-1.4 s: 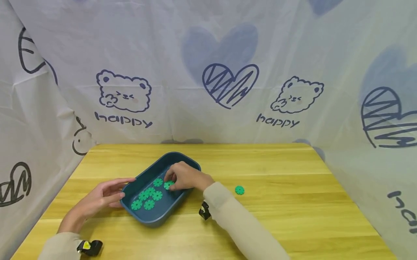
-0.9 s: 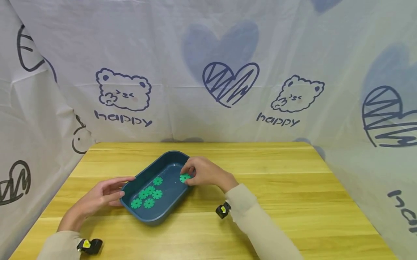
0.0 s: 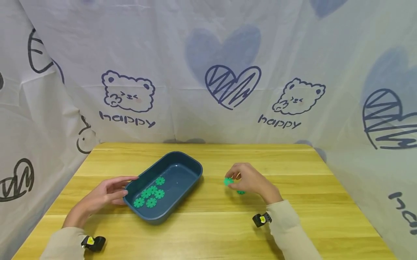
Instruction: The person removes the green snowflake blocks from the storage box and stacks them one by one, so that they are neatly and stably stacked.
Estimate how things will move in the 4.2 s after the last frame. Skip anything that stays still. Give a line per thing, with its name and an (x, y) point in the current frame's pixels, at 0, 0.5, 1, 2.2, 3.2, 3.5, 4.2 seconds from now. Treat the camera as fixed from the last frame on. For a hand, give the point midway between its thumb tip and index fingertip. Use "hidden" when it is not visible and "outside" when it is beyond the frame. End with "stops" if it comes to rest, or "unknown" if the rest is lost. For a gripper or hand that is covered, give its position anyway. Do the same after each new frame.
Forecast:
green snowflake block: (229, 181) (238, 185) (241, 188) stops
right hand: (224, 180) (233, 182) (236, 185) (236, 186) (236, 187) (236, 185) (200, 178)

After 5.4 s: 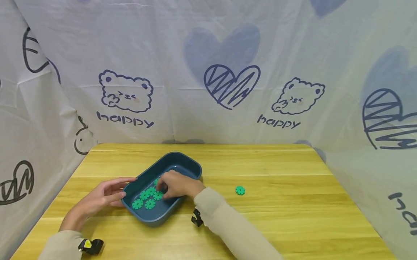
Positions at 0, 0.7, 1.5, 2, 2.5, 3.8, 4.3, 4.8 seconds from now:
green snowflake block: (158, 196) (159, 197) (159, 194) (175, 186) (194, 181) (232, 184) (238, 187) (240, 189)
right hand: (161, 192) (159, 193) (160, 190) (174, 183) (193, 180) (230, 182) (235, 184) (236, 186)

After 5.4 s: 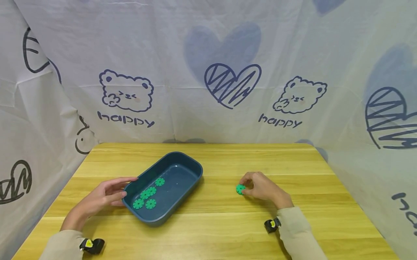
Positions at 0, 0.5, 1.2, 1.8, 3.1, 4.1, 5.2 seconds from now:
right hand: (237, 186) (237, 186) (236, 186) (237, 186) (192, 184) (153, 199) (154, 200)

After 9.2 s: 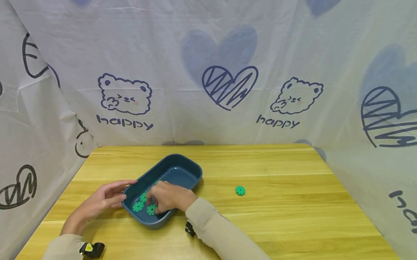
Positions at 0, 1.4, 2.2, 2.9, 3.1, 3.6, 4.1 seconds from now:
green snowflake block: (152, 209) (177, 188) (208, 182) (232, 182) (236, 182) (240, 185) (240, 189)
right hand: (153, 205) (178, 186) (208, 180) (230, 181) (233, 181) (238, 184) (237, 187)

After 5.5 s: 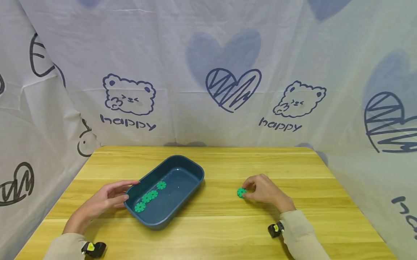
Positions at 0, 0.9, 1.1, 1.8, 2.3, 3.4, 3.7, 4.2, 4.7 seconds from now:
green snowflake block: (140, 207) (140, 207) (140, 207) (140, 207) (140, 207) (144, 210) (146, 208) (148, 209) (150, 209)
right hand: (238, 189) (237, 188) (234, 183) (190, 180) (163, 190) (145, 205) (148, 203) (150, 203) (152, 204)

